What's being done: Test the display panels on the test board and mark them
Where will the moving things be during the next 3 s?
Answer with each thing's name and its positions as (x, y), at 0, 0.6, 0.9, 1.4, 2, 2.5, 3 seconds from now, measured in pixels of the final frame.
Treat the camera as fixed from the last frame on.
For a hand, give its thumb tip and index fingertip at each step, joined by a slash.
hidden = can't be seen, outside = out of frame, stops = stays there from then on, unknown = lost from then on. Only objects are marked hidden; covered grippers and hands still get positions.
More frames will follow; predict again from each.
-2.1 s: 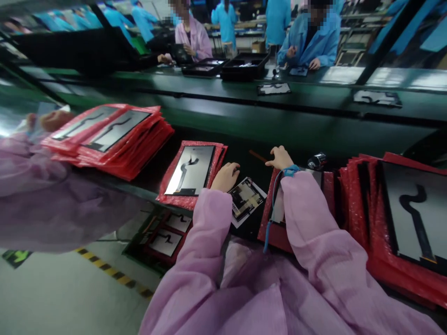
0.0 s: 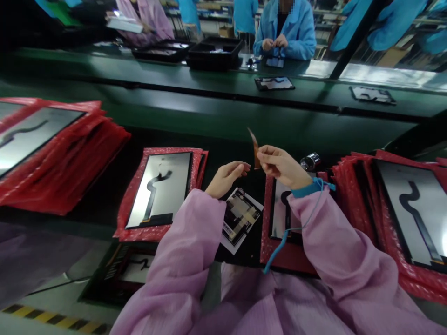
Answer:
orange flex ribbon cable: (256, 149) (256, 155) (262, 190) (240, 180) (243, 180) (248, 182) hidden
display panel on red bubble sleeve: (290, 212) (290, 212) (290, 212) (290, 212) (290, 212) (301, 207) (339, 204)
left hand: (245, 166)/(249, 168) (254, 175)/(255, 178) (246, 169)/(250, 169) (236, 161)/(233, 167) (242, 164)/(241, 168) (247, 165)/(243, 169) (259, 170)/(258, 174)
right hand: (255, 153)/(259, 154) (257, 171)/(260, 170) (254, 184)/(253, 176) (306, 204)/(303, 194) (325, 218)/(322, 223) (324, 211)/(327, 201) (368, 213)/(386, 183)

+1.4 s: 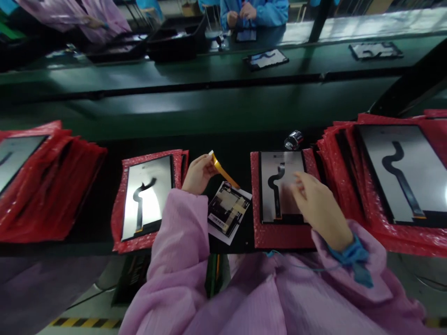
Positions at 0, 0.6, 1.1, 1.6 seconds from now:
orange flex ribbon cable: (223, 172) (230, 171) (235, 172) hidden
display panel on red bubble sleeve: (282, 188) (282, 188) (284, 186) (304, 177)
left hand: (214, 154)/(213, 161) (225, 155)/(225, 160) (230, 155)/(228, 160) (241, 158)/(241, 163)
right hand: (291, 184)/(287, 174) (314, 193)/(312, 199) (309, 187)/(314, 176) (343, 183)/(361, 147)

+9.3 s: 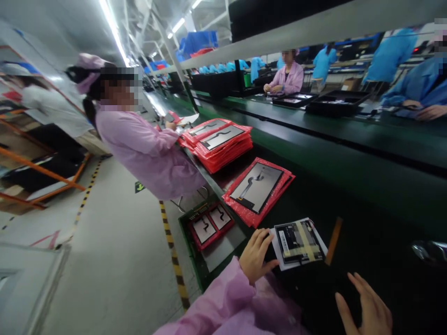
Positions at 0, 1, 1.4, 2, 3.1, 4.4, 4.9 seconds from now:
orange flex ribbon cable: (334, 241) (341, 231) (345, 237) (352, 240) (352, 241) (348, 282) (349, 324)
taped test circuit board on white backing: (298, 243) (294, 240) (301, 247) (314, 251) stops
left hand: (279, 261)/(273, 234) (283, 266)/(277, 237) (301, 282)/(288, 249) (309, 272)/(293, 236) (264, 224)/(259, 214) (308, 263)/(303, 238) (326, 299)/(334, 282)
right hand: (339, 291)/(346, 274) (340, 244)/(342, 228) (353, 260)/(353, 245) (354, 262)/(356, 264) (353, 265)/(355, 262) outside/(347, 320) outside

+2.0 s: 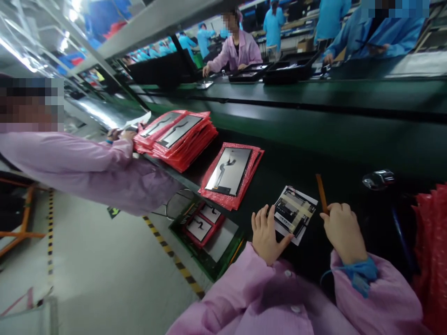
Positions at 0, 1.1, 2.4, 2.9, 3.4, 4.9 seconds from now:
orange flex ribbon cable: (322, 194) (322, 194) (323, 228) (321, 259) (333, 177) (310, 182)
left hand: (291, 232)/(272, 206) (244, 205)/(238, 197) (288, 224)/(281, 205) (303, 248)/(309, 232) (317, 187)/(310, 191) (299, 164)/(298, 173)
right hand: (325, 211)/(327, 211) (325, 213)/(326, 211) (314, 280)/(325, 256) (349, 300)/(337, 290) (356, 166)/(361, 160) (312, 173)/(306, 166)

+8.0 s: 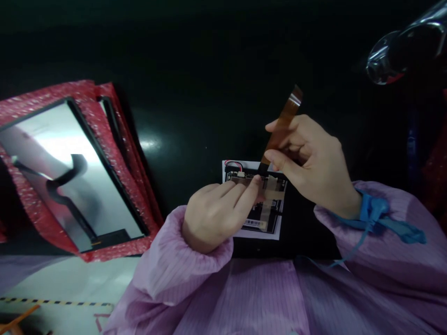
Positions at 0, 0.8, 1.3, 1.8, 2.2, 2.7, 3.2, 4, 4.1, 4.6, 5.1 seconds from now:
orange flex ribbon cable: (281, 127) (277, 125) (278, 118) (280, 113) (275, 116) (277, 117) (271, 123) (273, 124) (272, 124) stops
left hand: (260, 191)/(263, 186) (259, 190)/(257, 183) (259, 191)/(258, 182) (258, 190)/(256, 184) (258, 189)/(259, 185) (258, 190)/(259, 185) (252, 188)/(256, 186) stops
right hand: (266, 153)/(264, 132) (265, 158)/(258, 138) (264, 157)/(257, 140) (264, 155)/(256, 140) (263, 156)/(256, 141) (262, 156)/(255, 144) (262, 164)/(257, 143) (263, 164)/(259, 142) (263, 164)/(258, 143) (263, 164)/(254, 144) (263, 165)/(254, 149)

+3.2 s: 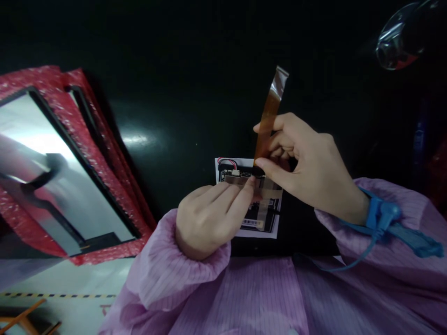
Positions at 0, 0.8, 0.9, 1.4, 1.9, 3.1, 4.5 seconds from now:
orange flex ribbon cable: (269, 115) (271, 117) (269, 117) (268, 117) (267, 119) (266, 120) (267, 127)
left hand: (249, 188)/(253, 186) (250, 187)/(252, 186) (250, 188)/(251, 185) (249, 188)/(251, 185) (248, 187)/(251, 185) (253, 189)/(254, 184) (253, 193)/(266, 178)
right hand: (259, 162)/(253, 139) (260, 161)/(255, 138) (260, 162)/(254, 139) (260, 162)/(249, 139) (260, 162)/(250, 145) (263, 165)/(252, 147) (261, 165)/(266, 159)

